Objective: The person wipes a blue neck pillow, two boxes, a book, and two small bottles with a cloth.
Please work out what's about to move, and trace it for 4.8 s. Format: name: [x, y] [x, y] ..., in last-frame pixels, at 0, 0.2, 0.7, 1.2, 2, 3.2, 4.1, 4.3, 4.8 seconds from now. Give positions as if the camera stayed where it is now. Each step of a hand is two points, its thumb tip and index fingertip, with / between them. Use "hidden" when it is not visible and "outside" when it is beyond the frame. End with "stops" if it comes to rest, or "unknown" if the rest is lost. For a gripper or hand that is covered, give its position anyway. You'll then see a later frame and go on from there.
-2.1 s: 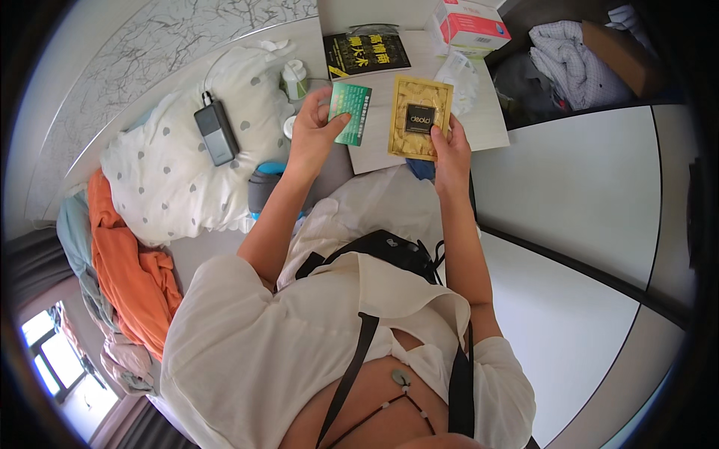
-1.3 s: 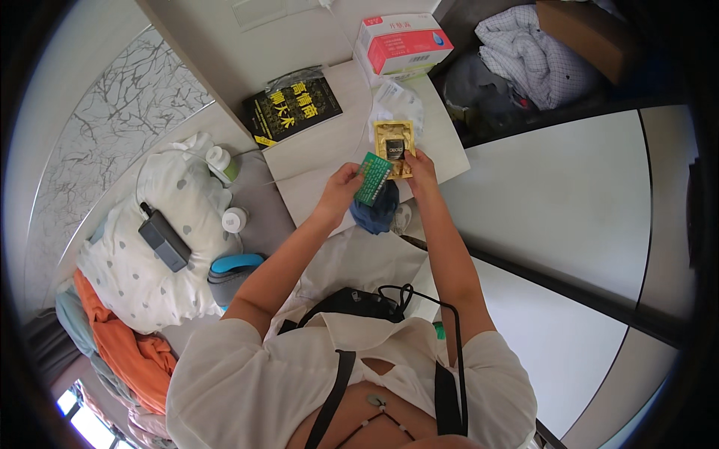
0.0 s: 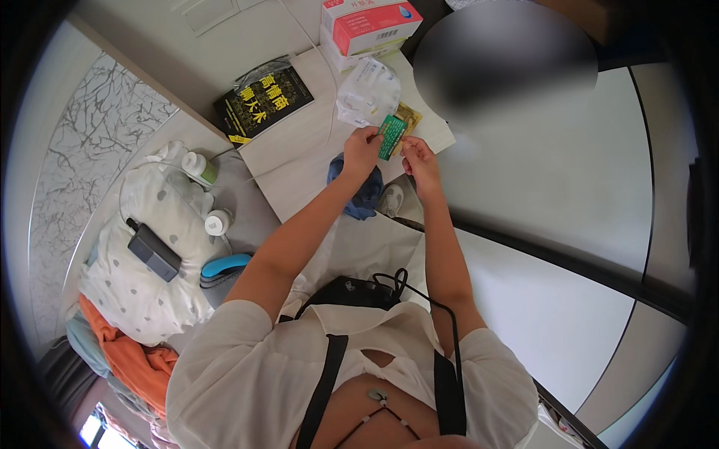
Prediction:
green card: [390, 137] [396, 144] [403, 122] stops
thin-framed eyeglasses: [262, 72] [262, 72] [262, 72] [267, 70] [298, 167] [316, 193] stops
dark blue cloth: [357, 189] [357, 189] [357, 189] [357, 189] [375, 181] [286, 106] [279, 103] [299, 98] [314, 86]
black book with yellow lettering: [264, 101] [264, 101] [264, 101] [264, 101] [264, 101] [257, 106] [288, 89] [299, 90] [295, 96]
left hand: [381, 137]/[379, 133] [386, 143]/[384, 140] [327, 146]/[328, 136] [255, 90]/[243, 79] [275, 180]/[270, 182] [255, 157]/[244, 142] [262, 158]/[245, 134] [264, 145]/[252, 123] [275, 137]/[261, 117]
right hand: [405, 142]/[402, 141] [405, 144]/[404, 147] [411, 135]/[410, 133] [375, 178]/[382, 154] [393, 176]/[388, 162] [281, 89]/[299, 61] [278, 101]/[259, 92] [299, 99]/[281, 83] [309, 86]/[297, 68]

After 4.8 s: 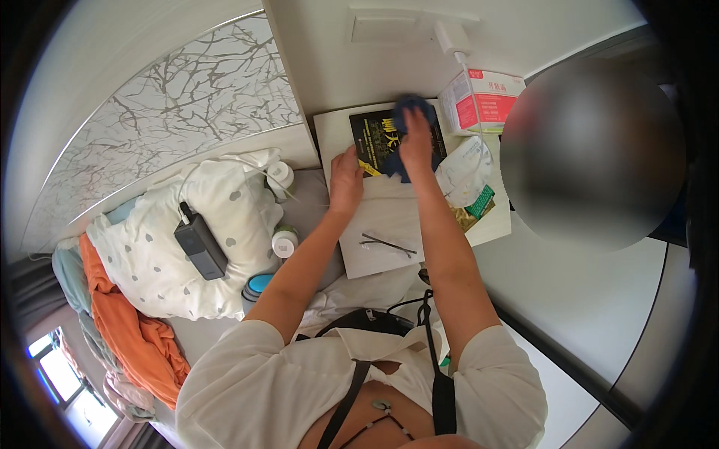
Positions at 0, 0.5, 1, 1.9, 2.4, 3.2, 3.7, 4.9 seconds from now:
dark blue cloth: [408, 131] [420, 140] [422, 145] [413, 130] [361, 128] [347, 127] [401, 175] [429, 237]
black book with yellow lettering: [395, 140] [393, 141] [393, 147] [335, 203] [307, 212] [313, 233] [316, 245] [371, 162]
left hand: [360, 170]/[355, 146] [360, 170]/[351, 143] [369, 151]/[359, 150] [304, 234]/[300, 223] [284, 258]/[278, 247] [291, 265]/[286, 253] [290, 266]/[287, 254] [331, 172]/[334, 165]
right hand: [408, 134]/[405, 112] [423, 142]/[433, 122] [424, 154]/[429, 132] [415, 127]/[413, 105] [327, 137]/[309, 123] [357, 137]/[335, 127] [409, 169]/[404, 165] [446, 226]/[440, 209]

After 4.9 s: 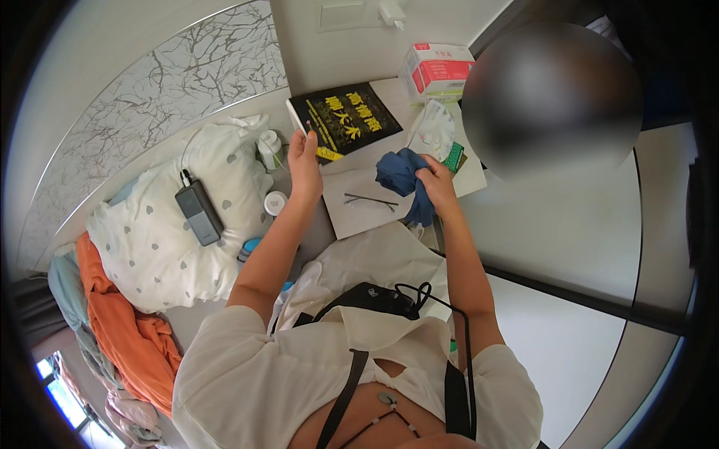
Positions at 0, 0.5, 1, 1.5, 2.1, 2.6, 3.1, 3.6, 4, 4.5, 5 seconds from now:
gold foil packet: [453, 164] [453, 164] [453, 164] [453, 164] [453, 164] [453, 164] [453, 164] [453, 164] [453, 164] [453, 164] [434, 159]
dark blue cloth: [406, 180] [397, 183] [390, 182] [406, 182] [405, 171] stops
white plastic tissue pack: [433, 129] [433, 129] [433, 129] [433, 129] [433, 129] [430, 130] [467, 130] [456, 65] [452, 55] stops
left hand: [313, 135]/[315, 130] [335, 138]/[337, 140] [319, 124]/[324, 127] [327, 128]/[333, 132] [365, 171]/[369, 168] [363, 176]/[368, 172] [364, 172]/[369, 167] [408, 131]/[412, 121] [421, 108]/[407, 88] [408, 172]/[412, 163] [424, 174]/[420, 169]
right hand: [420, 172]/[413, 160] [406, 175]/[398, 166] [401, 177]/[393, 167] [416, 177]/[408, 167] [419, 168]/[426, 153] [436, 158]/[442, 151] [484, 152]/[485, 152] [462, 89]/[468, 91] [457, 95]/[460, 84] [445, 166]/[457, 143] [449, 162]/[459, 150]

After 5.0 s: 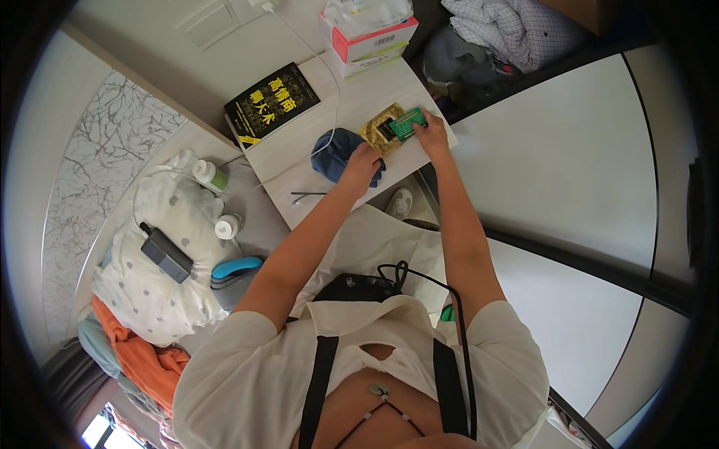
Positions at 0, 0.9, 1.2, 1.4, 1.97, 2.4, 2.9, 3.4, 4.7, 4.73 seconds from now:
green card: [408, 123] [408, 135] [390, 156] [364, 146] [414, 77] [400, 46] [387, 26] hidden hidden hidden
gold foil packet: [386, 129] [401, 138] [390, 153] [370, 145] [417, 82] [404, 53] [391, 33] [391, 31] hidden hidden
black hair tie: hidden hidden hidden hidden [394, 139] [394, 139] [394, 139] [394, 139] [387, 147] [383, 152]
left hand: [379, 149]/[377, 143] [387, 144]/[385, 143] [375, 160]/[372, 153] [354, 157]/[352, 147] [388, 93]/[380, 81] [366, 26]/[361, 22] [352, 10]/[361, 11] [351, 12]/[362, 15] [291, 211]/[294, 203] [287, 212]/[291, 204]
right hand: [411, 125]/[420, 108] [425, 141]/[425, 130] [410, 155]/[414, 139] [396, 142]/[398, 132] [436, 85]/[433, 90] [416, 55]/[416, 58] [400, 34]/[397, 35] [390, 43]/[394, 33] [391, 140]/[391, 135] [385, 143]/[385, 135]

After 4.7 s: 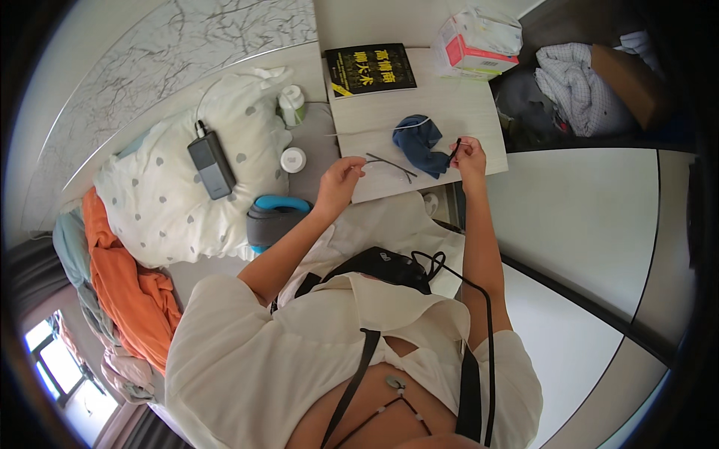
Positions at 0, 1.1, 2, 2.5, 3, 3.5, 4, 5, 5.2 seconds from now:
thin-framed eyeglasses: [391, 167] [391, 166] [381, 97] [373, 50] stops
black hair tie: [454, 152] [423, 177] [420, 107] [406, 83] [402, 83] hidden hidden hidden hidden
small white bottle with green label: [293, 159] [293, 159] [293, 159] [293, 159] [293, 159] [293, 159] [293, 159] [296, 159] [315, 157]
left hand: [357, 169]/[362, 163] [355, 174]/[374, 156] [349, 97]/[353, 97] [337, 56]/[339, 57] [346, 66]/[340, 63] [352, 89]/[351, 83] [347, 148]/[353, 141] [273, 196]/[270, 183] [285, 172]/[280, 157]
right hand: [456, 145]/[458, 139] [418, 182]/[422, 168] [424, 117]/[428, 101] [409, 86]/[405, 84] [405, 80]/[410, 71] [400, 82]/[405, 64] [386, 116]/[379, 105] [302, 166]/[299, 146] [321, 158]/[323, 138]

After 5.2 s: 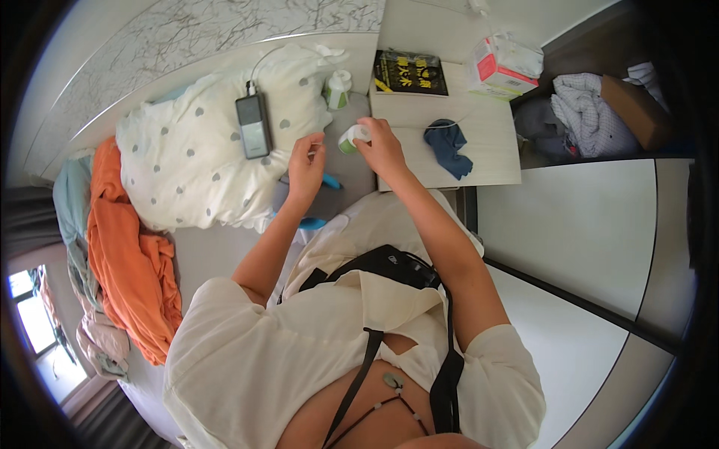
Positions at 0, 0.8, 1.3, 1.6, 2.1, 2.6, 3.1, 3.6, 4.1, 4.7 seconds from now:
small white bottle with green label: [354, 138] [450, 145] [454, 104] [480, 137] [473, 101] [462, 96] [461, 77] stops
small white bottle with green label: [338, 89] [344, 91] [325, 106] [384, 102] [459, 66] [455, 65] [450, 62] stops
left hand: [321, 149]/[319, 133] [346, 99]/[337, 76] [331, 117]/[314, 99] [386, 113]/[375, 90] [457, 75]/[457, 57] [448, 69]/[449, 53] [443, 84]/[439, 65] [446, 65]/[456, 52] [446, 65]/[453, 52] [444, 60]/[450, 51]
right hand: [357, 142]/[362, 123] [452, 147]/[462, 133] [457, 108]/[469, 98] [486, 135]/[495, 126] [471, 102]/[480, 97] [461, 105]/[469, 104] [466, 91]/[464, 90] [465, 86]/[461, 83] [469, 83]/[465, 79] [462, 80]/[464, 76]

